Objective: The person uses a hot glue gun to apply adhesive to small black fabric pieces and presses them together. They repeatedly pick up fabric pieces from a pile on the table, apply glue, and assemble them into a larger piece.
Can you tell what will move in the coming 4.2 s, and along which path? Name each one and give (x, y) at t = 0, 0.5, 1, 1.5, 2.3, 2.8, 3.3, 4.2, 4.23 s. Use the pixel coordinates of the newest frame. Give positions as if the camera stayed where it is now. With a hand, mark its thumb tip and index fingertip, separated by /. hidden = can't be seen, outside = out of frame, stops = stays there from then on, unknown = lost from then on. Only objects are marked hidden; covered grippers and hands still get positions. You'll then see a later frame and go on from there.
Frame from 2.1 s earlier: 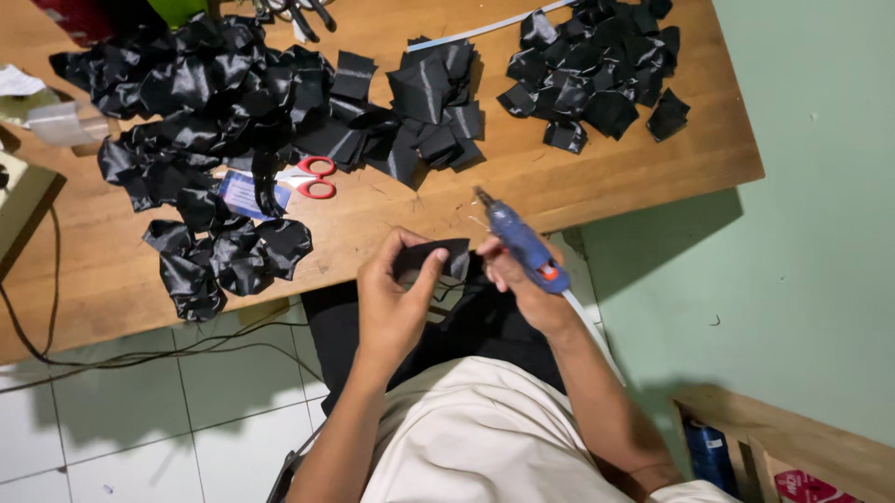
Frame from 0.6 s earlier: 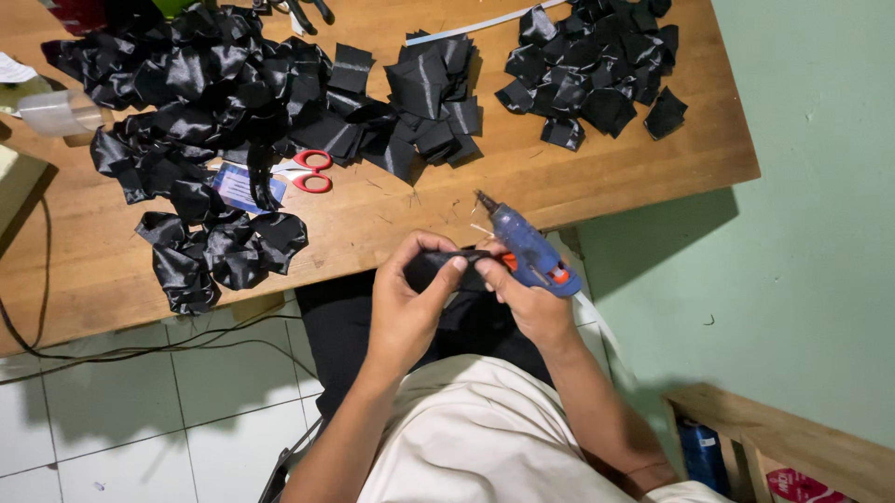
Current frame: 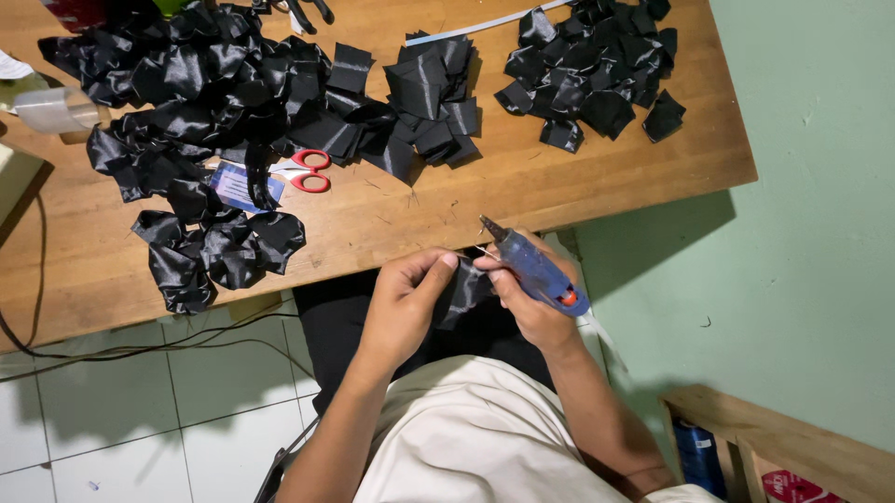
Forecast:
blue hot glue gun: (534, 268) (535, 278) (526, 252) (523, 253) (524, 248) (523, 250) (516, 253) stops
left hand: (452, 255)/(469, 275) (482, 271)/(484, 267) (469, 271)/(471, 265) (467, 272)/(468, 266) (471, 265)/(470, 260) (469, 270)/(468, 265) stops

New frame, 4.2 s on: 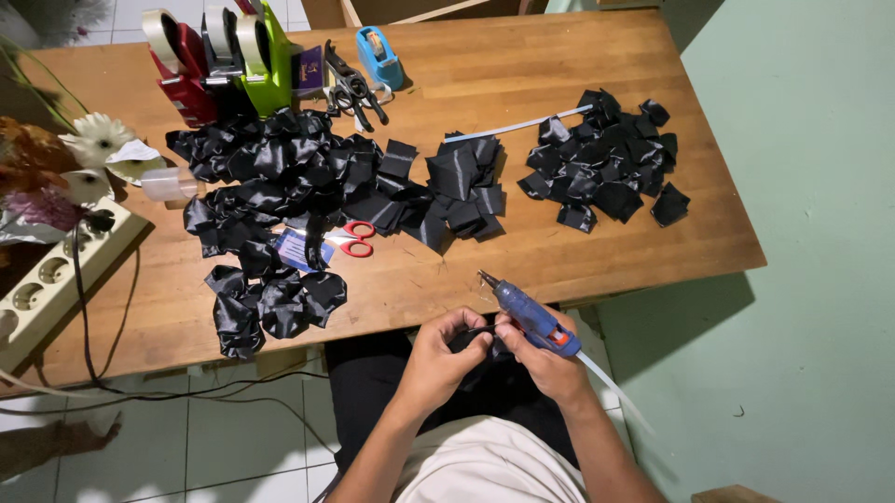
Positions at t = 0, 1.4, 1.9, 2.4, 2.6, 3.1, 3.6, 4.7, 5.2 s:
blue hot glue gun: (531, 316) (528, 318) (525, 318) (521, 316) (520, 311) (517, 305) (500, 298) (524, 300) (541, 329)
black satin fabric piece: (478, 344) (477, 348) (475, 345) (472, 342) (469, 336) (470, 332) (459, 333) (483, 348) (468, 323)
left hand: (489, 337)/(485, 334) (485, 339)/(476, 344) (483, 334)/(481, 333) (480, 329)/(478, 333) (475, 327)/(474, 327) (473, 326)/(477, 322) (452, 314)/(442, 331) (478, 322)/(484, 323) (451, 304)/(460, 293)
right hand: (496, 324)/(501, 326) (499, 328)/(497, 327) (497, 329)/(496, 328) (494, 327)/(493, 324) (493, 322)/(492, 318) (492, 316)/(490, 315) (472, 318)/(486, 336) (495, 311)/(490, 307) (537, 340)/(527, 338)

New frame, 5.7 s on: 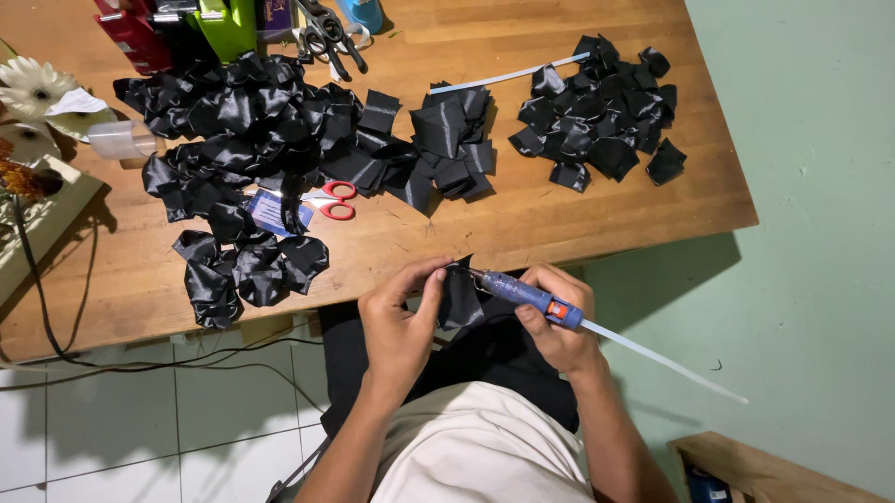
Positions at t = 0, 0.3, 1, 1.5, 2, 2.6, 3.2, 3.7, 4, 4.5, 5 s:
blue hot glue gun: (527, 296) (536, 282) (539, 288) (537, 306) (532, 279) (518, 275) (537, 275) (539, 270) (546, 266) (534, 304) (530, 301)
black satin fabric piece: (460, 293) (464, 298) (488, 320) (489, 323) (488, 310) (484, 300) (490, 303) (483, 288) (486, 284) (445, 256) (445, 257)
left hand: (438, 271)/(450, 259) (444, 275)/(454, 266) (476, 299)/(488, 301) (481, 289)/(496, 297) (486, 289)/(498, 287) (477, 288)/(477, 291) (477, 292)/(476, 299) (455, 277)/(453, 282) (482, 291)/(479, 293) (437, 263)/(438, 273) (436, 265)/(437, 273)
right hand: (517, 301)/(524, 307) (526, 288)/(518, 285) (496, 286)/(493, 284) (500, 302)/(501, 302) (488, 291)/(493, 276) (482, 289)/(488, 276) (498, 289)/(503, 286) (499, 290)/(512, 271) (508, 282)/(517, 265) (535, 319)/(521, 317) (522, 305)/(525, 313)

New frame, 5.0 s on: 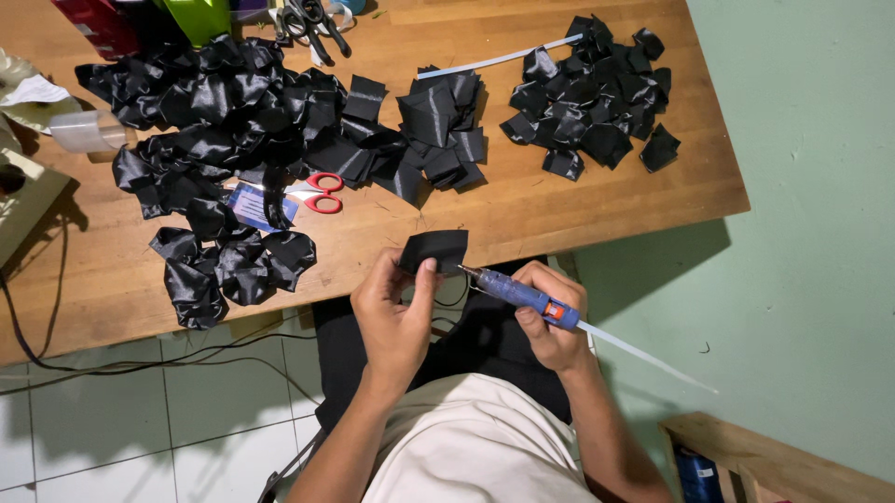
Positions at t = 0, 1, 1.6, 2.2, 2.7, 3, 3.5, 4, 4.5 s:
blue hot glue gun: (524, 296) (529, 274) (527, 264) (537, 251) (526, 257) (532, 254) (532, 256) (538, 293) (527, 296)
black satin fabric piece: (436, 253) (466, 269) (474, 274) (476, 267) (475, 275) (476, 263) (477, 272) (452, 252) (465, 261)
left hand: (427, 261)/(428, 269) (470, 283)/(474, 283) (488, 288)/(483, 285) (477, 285)/(470, 280) (468, 279)/(466, 283) (471, 281)/(472, 270) (464, 275)/(468, 277) (438, 260)/(446, 250) (441, 263)/(454, 252)
right hand: (517, 302)/(519, 308) (483, 278)/(489, 272) (494, 276)/(501, 269) (492, 267)/(499, 257) (489, 275)/(498, 260) (491, 268)/(501, 258) (494, 270)/(501, 259) (526, 300)/(511, 298) (518, 298)/(521, 306)

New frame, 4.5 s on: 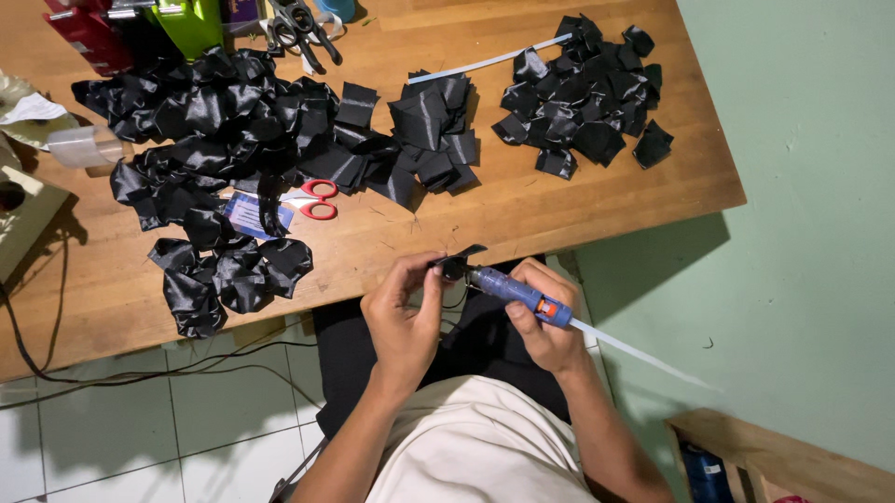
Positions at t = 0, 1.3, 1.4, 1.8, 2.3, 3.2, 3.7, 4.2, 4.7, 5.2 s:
blue hot glue gun: (519, 295) (539, 287) (541, 281) (534, 260) (526, 265) (548, 261) (608, 196) (614, 191) (538, 207) (589, 224)
black satin fabric piece: (456, 263) (476, 262) (477, 265) (479, 270) (473, 268) (476, 266) (532, 169) (506, 198) (483, 224) (478, 213)
left hand: (431, 265)/(445, 254) (472, 282)/(477, 273) (473, 282)/(478, 273) (486, 291)/(487, 274) (470, 281)/(470, 277) (487, 290)/(481, 274) (439, 256)/(462, 256) (391, 233)/(409, 237) (406, 237)/(424, 239) (484, 230)/(482, 226)
right hand: (509, 297)/(514, 305) (495, 286)/(501, 280) (499, 281)/(507, 277) (489, 274)/(493, 255) (488, 279)/(490, 271) (512, 276)/(501, 252) (578, 191)/(560, 172) (577, 189)/(583, 188) (506, 212)/(503, 215) (553, 233)/(544, 237)

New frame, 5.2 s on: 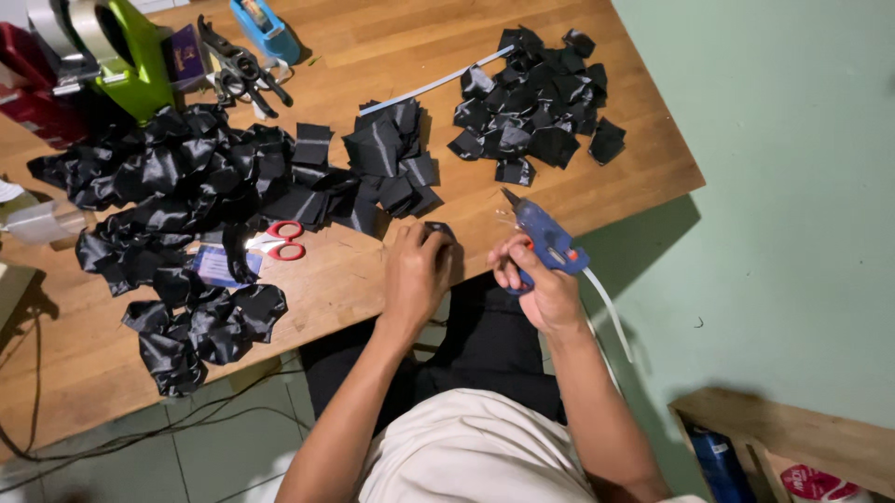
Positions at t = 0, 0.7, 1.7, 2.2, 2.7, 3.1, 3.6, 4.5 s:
blue hot glue gun: (544, 232) (594, 257) (506, 223) (486, 198) stops
black satin fabric piece: (438, 235) (475, 146) hidden hidden hidden hidden hidden hidden
black satin fabric piece: hidden hidden hidden hidden hidden hidden (324, 199) (327, 259)
stack of flat black fabric squares: (296, 204) (296, 204) (296, 204) (296, 204) (306, 192) (315, 185) (338, 202) (320, 203)
left hand: (448, 250)/(445, 247) (494, 160)/(479, 132) (375, 266)/(387, 270) (318, 245)/(314, 242) (332, 219)/(333, 206) (345, 216)/(344, 209) (307, 196)/(307, 192) (345, 251)/(337, 241)
right hand: (511, 246)/(503, 251) (560, 266)/(551, 272) (472, 239)/(476, 242) (455, 213)/(463, 212) (458, 210)/(460, 220) (458, 212)/(458, 216) (460, 213)/(458, 213) (458, 211)/(464, 219)

